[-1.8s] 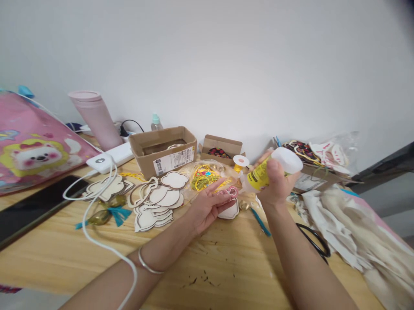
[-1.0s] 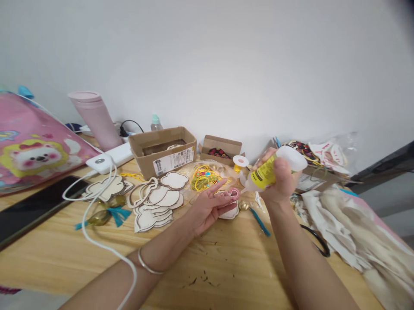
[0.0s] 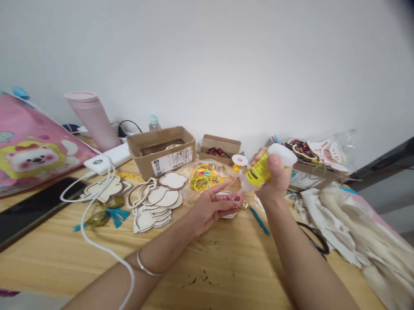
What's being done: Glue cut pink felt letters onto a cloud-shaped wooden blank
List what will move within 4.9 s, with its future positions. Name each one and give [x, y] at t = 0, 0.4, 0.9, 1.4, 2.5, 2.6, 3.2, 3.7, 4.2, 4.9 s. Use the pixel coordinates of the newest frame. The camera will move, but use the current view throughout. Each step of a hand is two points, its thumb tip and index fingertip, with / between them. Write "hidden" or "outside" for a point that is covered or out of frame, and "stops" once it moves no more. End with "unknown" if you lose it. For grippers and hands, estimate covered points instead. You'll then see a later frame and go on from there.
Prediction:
glue bottle with yellow label: [264, 170] [265, 169] [267, 171] [279, 185] [276, 190] [277, 190] [277, 192] [275, 191] [272, 186] [276, 185]
pink felt letters: [235, 199] [233, 198] [226, 193] [229, 197] [236, 207] [236, 206] [236, 208] [236, 207] [229, 199] [231, 199]
left hand: [235, 204]/[231, 180] [232, 200]/[228, 179] [224, 196]/[218, 179] [230, 198]/[225, 184] [235, 201]/[237, 193] [236, 202]/[237, 193] [236, 202]/[238, 193] [236, 202]/[237, 192] [229, 193]/[228, 184] [230, 195]/[229, 183]
right hand: [273, 156]/[262, 159] [272, 157]/[259, 160] [282, 150]/[272, 157] [299, 171]/[281, 172] [260, 195]/[270, 178] [261, 195]/[272, 177] [262, 196]/[274, 178] [261, 198]/[267, 180] [256, 188]/[266, 175] [259, 188]/[269, 172]

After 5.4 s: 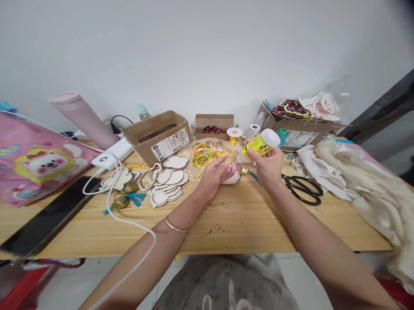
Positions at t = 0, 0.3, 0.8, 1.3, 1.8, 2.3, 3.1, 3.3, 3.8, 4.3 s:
right hand: [248, 151]/[257, 135] [246, 151]/[256, 138] [243, 155]/[251, 141] [242, 155]/[250, 141] [239, 159]/[247, 145] [242, 157]/[249, 143] [248, 151]/[254, 136] [244, 153]/[252, 139] [242, 156]/[250, 141] [245, 155]/[256, 138]

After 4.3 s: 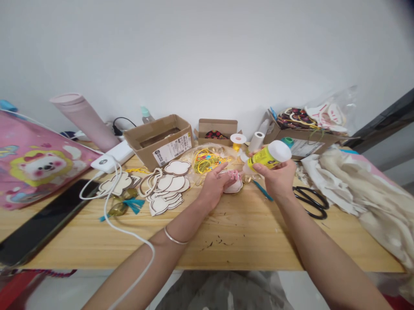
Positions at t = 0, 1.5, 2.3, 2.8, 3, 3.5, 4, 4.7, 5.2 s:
glue bottle with yellow label: [268, 157] [262, 159] [260, 160] [260, 161] [262, 160] [260, 161] [266, 158] [263, 160] [263, 161]
left hand: [234, 172]/[227, 161] [236, 175]/[230, 163] [236, 175]/[230, 163] [236, 174]/[231, 162] [235, 174]/[230, 163] [237, 175]/[231, 162] [236, 176]/[231, 165] [241, 179]/[230, 165] [242, 179]/[232, 163]
right hand: [251, 165]/[263, 148] [248, 168]/[258, 150] [247, 171]/[256, 153] [245, 173]/[253, 157] [248, 171]/[256, 153] [246, 174]/[254, 157] [253, 168]/[260, 148] [249, 171]/[257, 150] [248, 172]/[258, 150]

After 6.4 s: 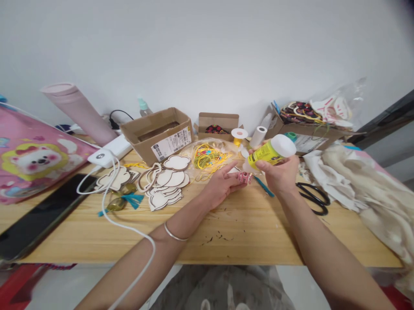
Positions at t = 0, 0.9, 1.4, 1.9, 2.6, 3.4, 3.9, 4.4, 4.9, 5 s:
glue bottle with yellow label: [270, 152] [268, 155] [266, 157] [266, 159] [269, 155] [271, 155] [268, 155] [309, 137] [306, 141] [305, 141]
pink felt letters: [245, 178] [243, 176] [240, 176] [241, 178] [243, 179] [242, 179] [243, 179] [241, 178] [234, 174] [232, 174]
left hand: [244, 177]/[236, 159] [244, 176]/[235, 158] [242, 177]/[235, 158] [241, 175]/[234, 161] [242, 177]/[228, 160] [242, 178]/[228, 160] [244, 179]/[228, 159] [239, 177]/[227, 162] [228, 169]/[232, 159] [227, 168]/[232, 158]
right hand: [255, 162]/[263, 141] [252, 167]/[261, 146] [254, 170]/[259, 153] [256, 173]/[258, 152] [255, 165]/[261, 144] [257, 167]/[258, 148] [255, 164]/[256, 147] [301, 138]/[295, 138] unknown

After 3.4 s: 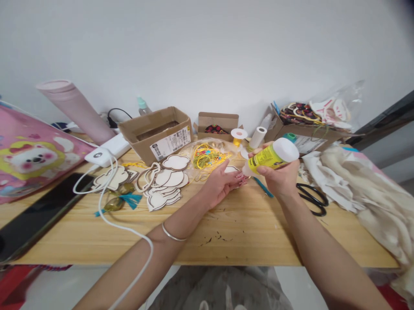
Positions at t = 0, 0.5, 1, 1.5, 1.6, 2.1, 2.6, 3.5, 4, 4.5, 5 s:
glue bottle with yellow label: [271, 156] [267, 156] [307, 140] [305, 147] [304, 148] [302, 154] stops
pink felt letters: [241, 179] [242, 179] [240, 179] [233, 175] [231, 175] [228, 171] [230, 173] [237, 182] [237, 185] [231, 174] [228, 176]
left hand: [241, 178]/[227, 160] [244, 179]/[227, 159] [239, 178]/[226, 162] [227, 169]/[231, 160] [226, 169]/[231, 159] [220, 163]/[227, 155] [217, 156]/[218, 149] [234, 174]/[231, 186] [235, 183]/[233, 189] [224, 173]/[221, 177] [222, 175]/[219, 178]
right hand: [257, 167]/[257, 148] [255, 165]/[256, 148] [301, 139]/[295, 138] unknown

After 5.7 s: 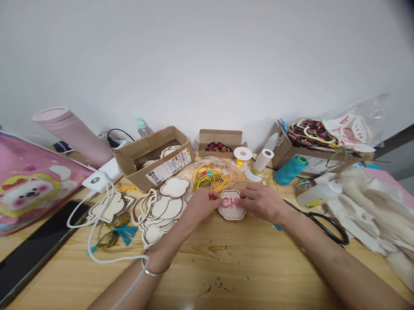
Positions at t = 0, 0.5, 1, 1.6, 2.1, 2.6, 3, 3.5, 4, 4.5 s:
left hand: [224, 201]/[222, 205] [225, 201]/[221, 203] [225, 200]/[221, 204] [222, 199]/[221, 203] [223, 198]/[221, 198] [234, 224]/[240, 202] [234, 225]/[240, 202] [232, 223]/[240, 202] [223, 227]/[230, 201] [225, 231]/[232, 202]
right hand: [239, 202]/[243, 205] [243, 202]/[240, 201] [238, 205]/[239, 199] [239, 203]/[241, 201] [240, 204]/[242, 200] [241, 204]/[242, 205] [241, 205]/[244, 207] [244, 207]/[244, 209] [237, 225]/[235, 201] [234, 228]/[232, 200]

